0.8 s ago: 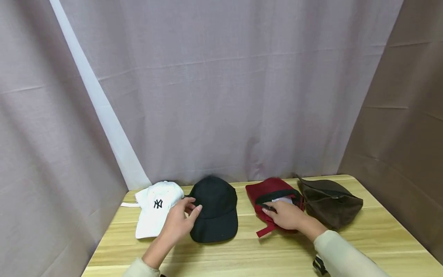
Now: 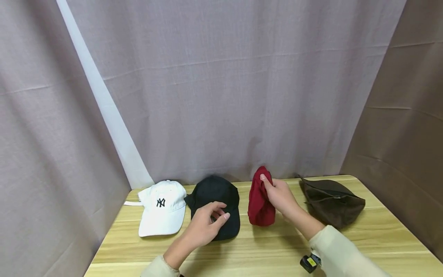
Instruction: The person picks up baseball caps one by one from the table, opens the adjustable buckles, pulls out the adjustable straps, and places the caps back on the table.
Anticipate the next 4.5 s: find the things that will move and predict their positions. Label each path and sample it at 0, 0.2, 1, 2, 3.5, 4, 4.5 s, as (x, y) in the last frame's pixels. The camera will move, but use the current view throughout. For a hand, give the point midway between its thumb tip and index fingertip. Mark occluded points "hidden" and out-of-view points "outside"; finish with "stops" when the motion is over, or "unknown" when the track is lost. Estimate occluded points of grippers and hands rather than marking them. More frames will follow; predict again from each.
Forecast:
red baseball cap: (262, 199) (263, 204) (258, 218) (254, 218) (250, 223) stops
left hand: (236, 210) (242, 205) (258, 204) (253, 202) (252, 210) (255, 207) (258, 204)
right hand: (267, 183) (260, 184) (256, 190) (255, 203) (249, 205) (256, 209) (258, 207)

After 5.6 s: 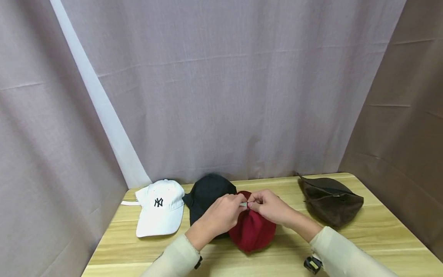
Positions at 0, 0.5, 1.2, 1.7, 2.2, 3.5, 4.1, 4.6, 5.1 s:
red baseball cap: (252, 223) (252, 224) (254, 223) (254, 223) (254, 225) (260, 229) stops

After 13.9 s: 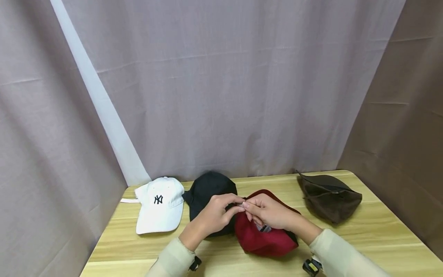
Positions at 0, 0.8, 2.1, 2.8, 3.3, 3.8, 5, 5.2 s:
left hand: (253, 206) (252, 206) (251, 204) (251, 206) (249, 205) (246, 201) (243, 190) (246, 198)

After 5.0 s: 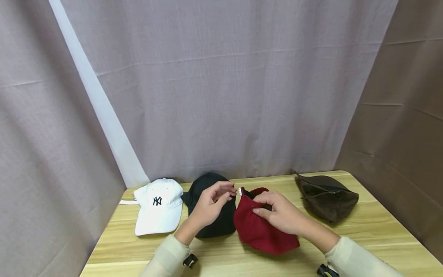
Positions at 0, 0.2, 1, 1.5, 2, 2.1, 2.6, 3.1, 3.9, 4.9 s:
red baseball cap: (264, 224) (264, 223) (277, 236) (273, 212) (275, 207) (273, 204) (267, 195) (264, 198) stops
left hand: (241, 190) (244, 199) (262, 213) (254, 216) (262, 211) (260, 210) (257, 202) (261, 208) (251, 205) (238, 204)
right hand: (257, 209) (258, 210) (261, 207) (274, 188) (297, 165) (300, 164) (293, 170) (283, 183) (286, 185) (319, 196)

